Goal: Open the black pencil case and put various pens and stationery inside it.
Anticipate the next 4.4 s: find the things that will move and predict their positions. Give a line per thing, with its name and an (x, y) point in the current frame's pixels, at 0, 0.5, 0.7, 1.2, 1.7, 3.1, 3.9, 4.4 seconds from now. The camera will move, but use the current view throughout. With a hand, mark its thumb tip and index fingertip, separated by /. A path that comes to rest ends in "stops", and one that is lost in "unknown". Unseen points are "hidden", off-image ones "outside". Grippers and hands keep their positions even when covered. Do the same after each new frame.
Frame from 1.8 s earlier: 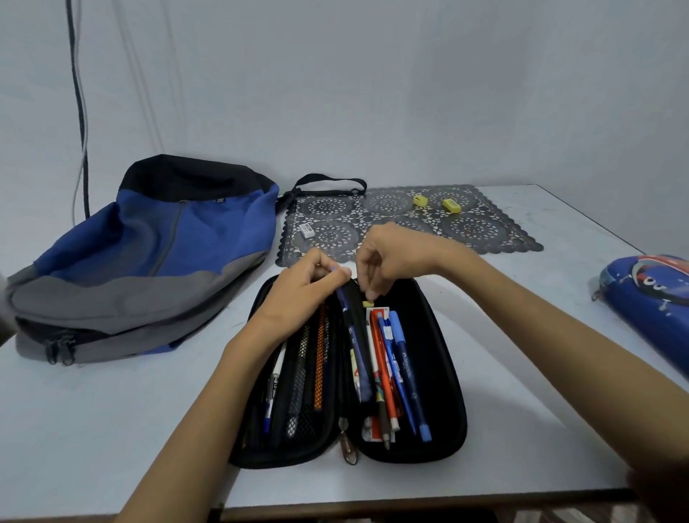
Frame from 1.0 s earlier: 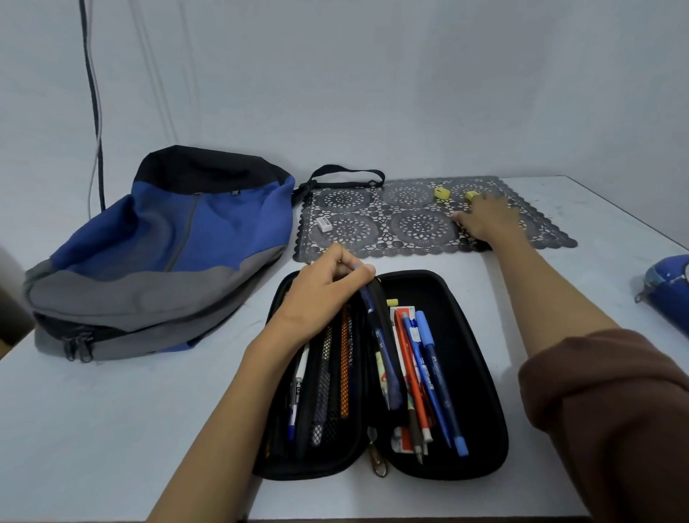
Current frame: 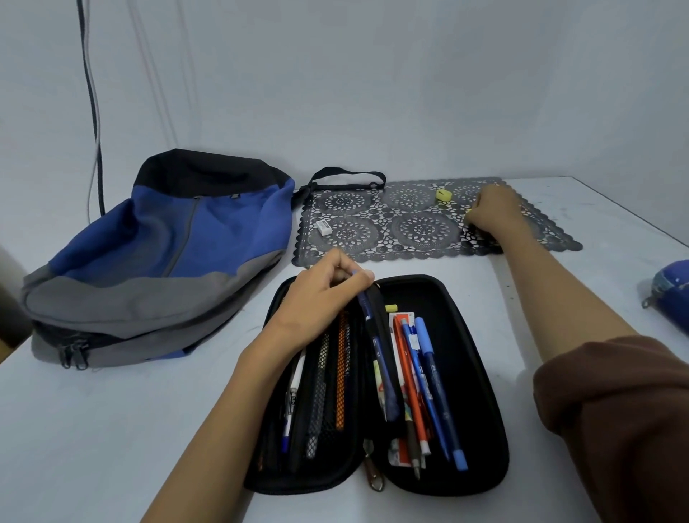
yellow eraser: (442, 233) (391, 288) (389, 293) (395, 301) stops
small white eraser: (323, 228) (323, 228) (323, 228) (323, 228) (323, 228) (323, 228) (368, 267) (402, 298)
right hand: (476, 218)/(477, 220) (405, 286)/(395, 285) (403, 291)/(392, 291) (397, 235)/(395, 240) (420, 211)/(447, 189) (411, 286)/(416, 276) (350, 244)/(350, 243) (419, 295)/(407, 290)

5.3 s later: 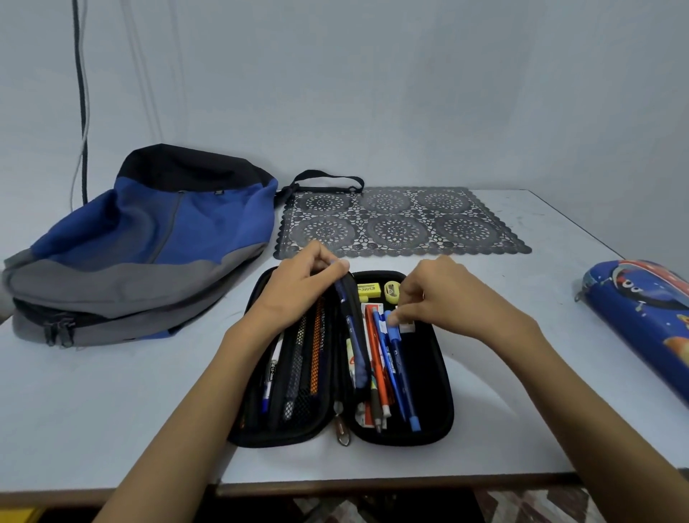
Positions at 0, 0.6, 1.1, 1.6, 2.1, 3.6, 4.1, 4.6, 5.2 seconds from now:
black pencil case with dinosaur lid: (342, 359) (336, 355) (333, 352) (343, 338) (348, 295) (348, 302) (372, 306) stops
small white eraser: (407, 326) hidden hidden (424, 331) (424, 331) hidden hidden hidden hidden
left hand: (348, 260)/(339, 270) (410, 301)/(396, 274) (258, 284)/(260, 297) (298, 258)/(291, 268) (375, 196)/(371, 192) (269, 259)/(285, 257) (289, 269)/(308, 272) (285, 288)/(315, 275) (282, 282)/(291, 284)
right hand: (382, 320)/(408, 319) (407, 276)/(412, 285) (440, 277)/(407, 262) (416, 270)/(412, 281) (433, 288)/(424, 273) (360, 260)/(349, 265) (338, 324)/(324, 277) (370, 327)/(328, 270) (343, 317)/(340, 267)

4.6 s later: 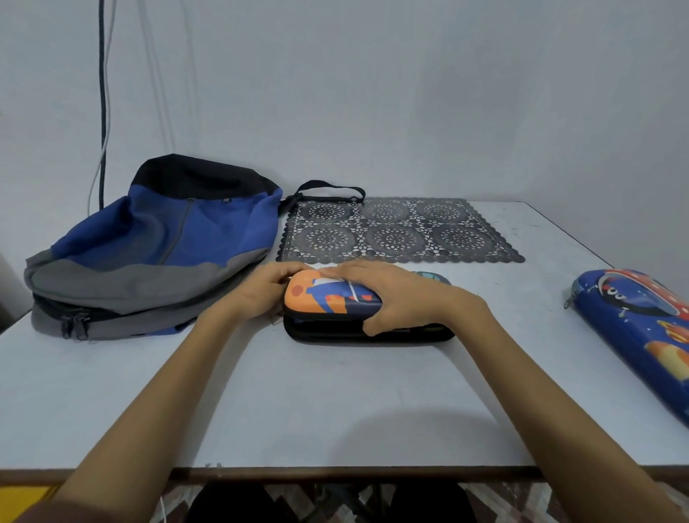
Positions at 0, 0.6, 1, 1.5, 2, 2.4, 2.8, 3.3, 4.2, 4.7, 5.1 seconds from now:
left hand: (286, 291)/(315, 278) (283, 285)/(292, 286) (269, 324)/(273, 329) (317, 348)/(320, 353) (318, 346)/(314, 358) (299, 283)/(301, 271) (351, 271)/(352, 271) (347, 272)/(350, 271) (344, 274)/(350, 274) (346, 274)/(351, 270) (354, 275)/(347, 273)
right hand: (364, 327)/(326, 273) (339, 316)/(337, 271) (337, 319)/(336, 270) (339, 325)/(335, 271) (321, 334)/(323, 329) (327, 333)/(331, 342) (336, 344)/(337, 346) (436, 342)/(433, 345) (462, 294)/(462, 297) (429, 282)/(425, 276) (437, 298)/(435, 292)

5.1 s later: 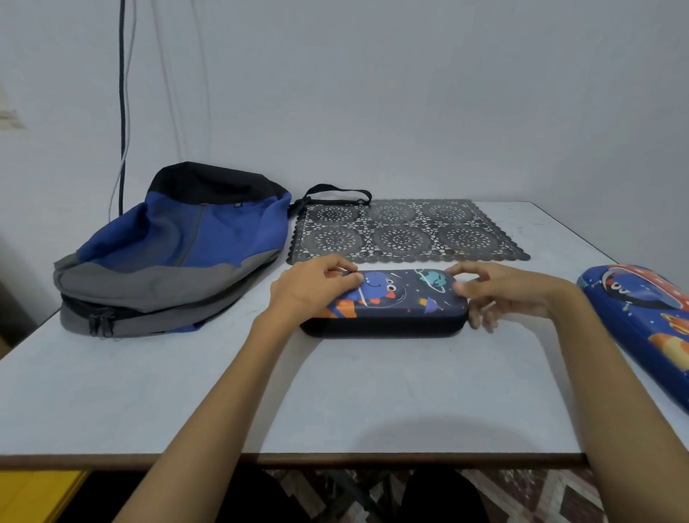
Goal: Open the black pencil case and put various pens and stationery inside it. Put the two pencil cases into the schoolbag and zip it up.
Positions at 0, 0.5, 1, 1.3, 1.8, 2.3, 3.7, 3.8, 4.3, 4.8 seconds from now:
black pencil case with dinosaur lid: (384, 302) (395, 324) (418, 326) (430, 332) (592, 350) (627, 356) (598, 360) stops
blue, grey and black schoolbag: (175, 250) (175, 250) (175, 250) (175, 250) (175, 250) (175, 250) (183, 247) (184, 248) (245, 264) (354, 275)
left hand: (362, 273)/(356, 272) (393, 300)/(352, 301) (375, 272)/(363, 264) (397, 280)/(394, 280) (542, 300)/(513, 298) (567, 302)/(506, 282) (98, 266)/(74, 281) (96, 267)/(87, 283) (165, 261)/(171, 262) (274, 265)/(276, 269)
right hand: (443, 294)/(441, 289) (416, 254)/(428, 264) (425, 252)/(406, 270) (437, 291)/(422, 286) (572, 300)/(563, 286) (608, 300)/(594, 284) (253, 251)/(256, 253) (259, 242)/(262, 249) (308, 241)/(310, 229) (417, 252)/(422, 243)

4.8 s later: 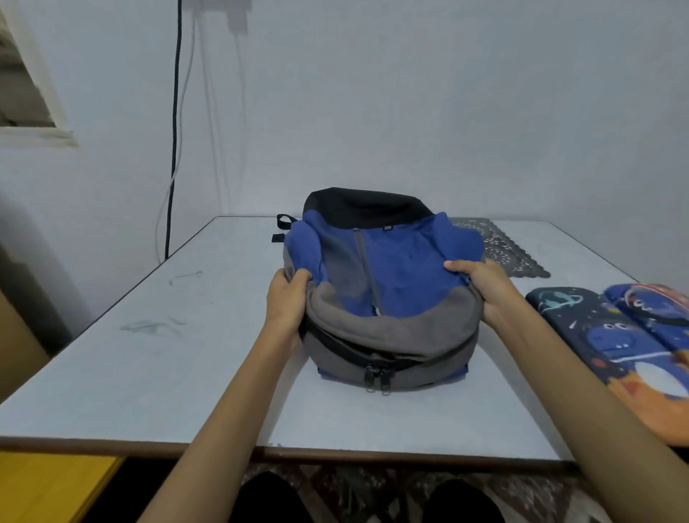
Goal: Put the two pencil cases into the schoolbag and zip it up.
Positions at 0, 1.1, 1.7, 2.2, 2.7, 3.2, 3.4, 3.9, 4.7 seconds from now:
blue, grey and black schoolbag: (382, 286) (387, 294) (388, 295) (382, 300) (376, 299) (378, 296) stops
left hand: (307, 275)/(308, 278) (369, 349)/(377, 360) (384, 386)/(381, 383) (367, 403)/(371, 399) (368, 402)/(371, 396) (351, 382)/(346, 371) (349, 374)/(346, 368) (316, 369)/(308, 362) (269, 300)/(265, 305)
right hand: (442, 266)/(446, 257) (367, 396)/(401, 400) (400, 385)/(417, 398) (501, 319)/(505, 329) (487, 287)/(492, 300) (361, 404)/(365, 385) (355, 398)/(367, 370) (356, 398)/(372, 390) (362, 402)/(365, 393)

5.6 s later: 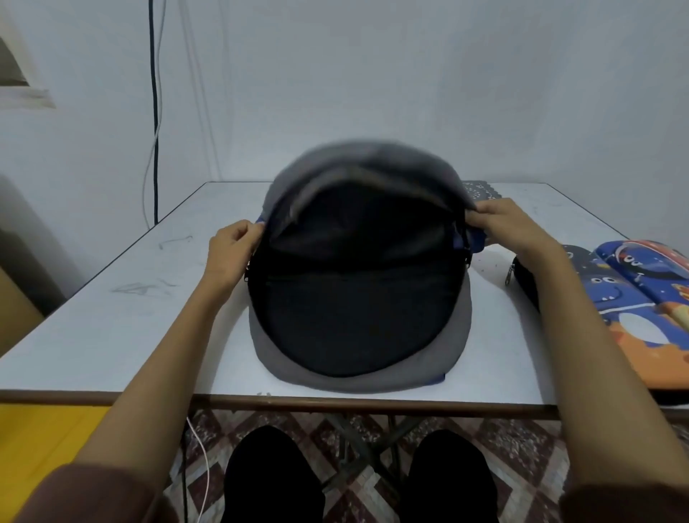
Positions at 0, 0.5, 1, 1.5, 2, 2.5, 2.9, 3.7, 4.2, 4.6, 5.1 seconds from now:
black pencil case with dinosaur lid: (608, 318) (608, 318) (608, 318) (608, 318) (608, 318) (608, 318) (631, 327) (581, 306) (441, 368) (427, 370) (426, 356)
blue, grey and black schoolbag: (362, 267) (364, 278) (359, 273) (360, 256) (360, 281) (361, 280) (357, 282) (357, 282) (357, 282) (357, 282) (359, 274)
left hand: (264, 227)/(250, 250) (288, 210)/(278, 199) (351, 159)/(343, 140) (358, 91)/(350, 67) (365, 233)/(360, 200) (442, 224)/(433, 197) (597, 275)/(544, 244) (511, 253)/(498, 227) (387, 302)/(400, 285) (344, 259)/(342, 224) (373, 205)/(353, 189)
right hand: (463, 217)/(459, 229) (447, 211)/(450, 206) (365, 281)/(362, 259) (364, 282)/(361, 259) (365, 284)/(360, 262) (477, 245)/(461, 241) (619, 266)/(607, 256) (574, 259)/(565, 213) (428, 314)/(408, 276) (385, 338)/(393, 293) (366, 404)/(377, 327)

